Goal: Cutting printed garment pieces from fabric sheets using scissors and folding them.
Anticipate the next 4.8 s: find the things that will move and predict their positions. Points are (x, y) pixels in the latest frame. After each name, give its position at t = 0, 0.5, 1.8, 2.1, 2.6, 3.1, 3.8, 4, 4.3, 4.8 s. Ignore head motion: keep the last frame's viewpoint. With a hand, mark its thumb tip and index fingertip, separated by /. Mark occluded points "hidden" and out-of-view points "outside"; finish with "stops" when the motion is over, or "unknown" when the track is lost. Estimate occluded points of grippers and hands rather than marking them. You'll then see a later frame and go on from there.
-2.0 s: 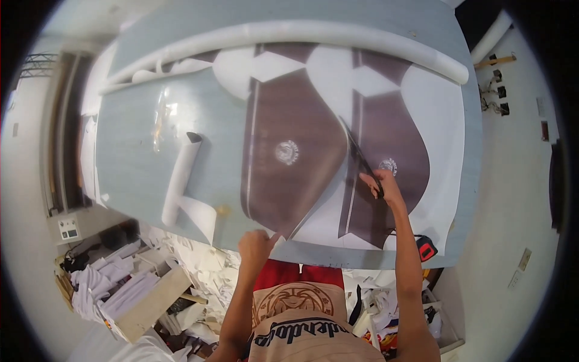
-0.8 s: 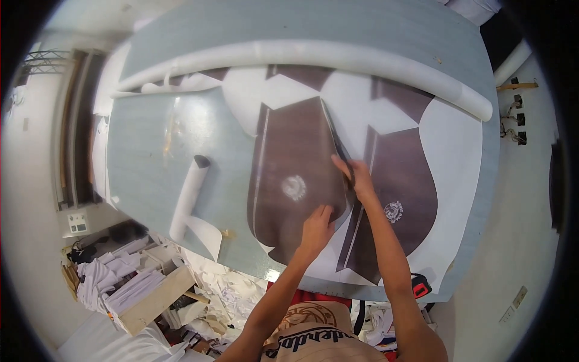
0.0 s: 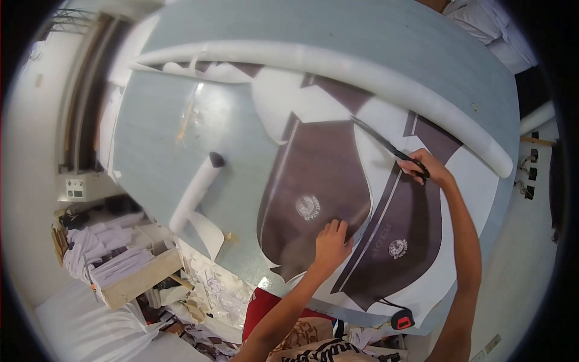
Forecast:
large black scissors: (396, 152) (408, 136) (398, 121) (391, 121) (366, 124) (353, 133) (334, 145) (334, 143) (331, 144) (380, 185)
brown printed sleeve piece with logo: (311, 197) (310, 179) (309, 175) (308, 175) (308, 160) (313, 185) (311, 205) (310, 206) (308, 208) (289, 233)
left hand: (349, 235)/(345, 230) (375, 176)/(363, 172) (361, 142)/(353, 147) (362, 142)/(355, 146) (341, 143)/(334, 148) (291, 143)/(288, 136) (293, 149)/(289, 138) (292, 149)/(288, 138) (292, 150)/(289, 138) (271, 196)/(257, 190)
right hand: (399, 163)/(414, 175) (417, 145)/(431, 151) (411, 133)/(423, 129) (404, 132)/(417, 127) (377, 135)/(397, 127) (361, 144)/(382, 145) (336, 157)/(354, 169) (334, 154)/(352, 166) (331, 155)/(351, 167) (381, 213)/(390, 228)

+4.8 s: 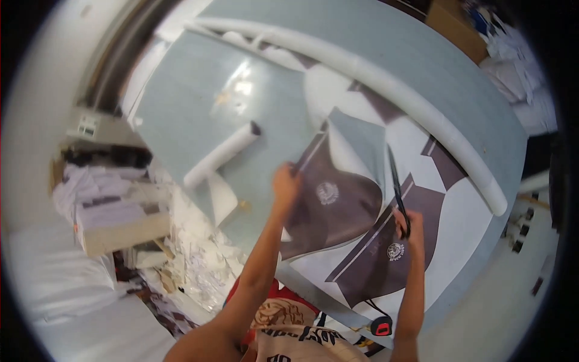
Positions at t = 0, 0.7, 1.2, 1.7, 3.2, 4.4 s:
large black scissors: (397, 190) (297, 233) (293, 182) (296, 193) stops
brown printed sleeve piece with logo: (328, 193) (179, 155) (161, 127) (137, 128) (137, 128) (142, 139)
curled brown sleeve piece with white backing: (222, 154) (222, 154) (222, 154) (228, 154) (197, 119) (196, 118)
left hand: (302, 173)/(291, 164) (176, 142)/(179, 138) (177, 137)/(180, 138) (190, 182)/(185, 170) (170, 124)/(173, 127) (168, 114)/(169, 105)
right hand: (396, 209)/(399, 225) (278, 252)/(282, 265) (270, 200)/(282, 199) (243, 160)/(250, 164) (203, 148)/(210, 150) (205, 170)/(211, 170)

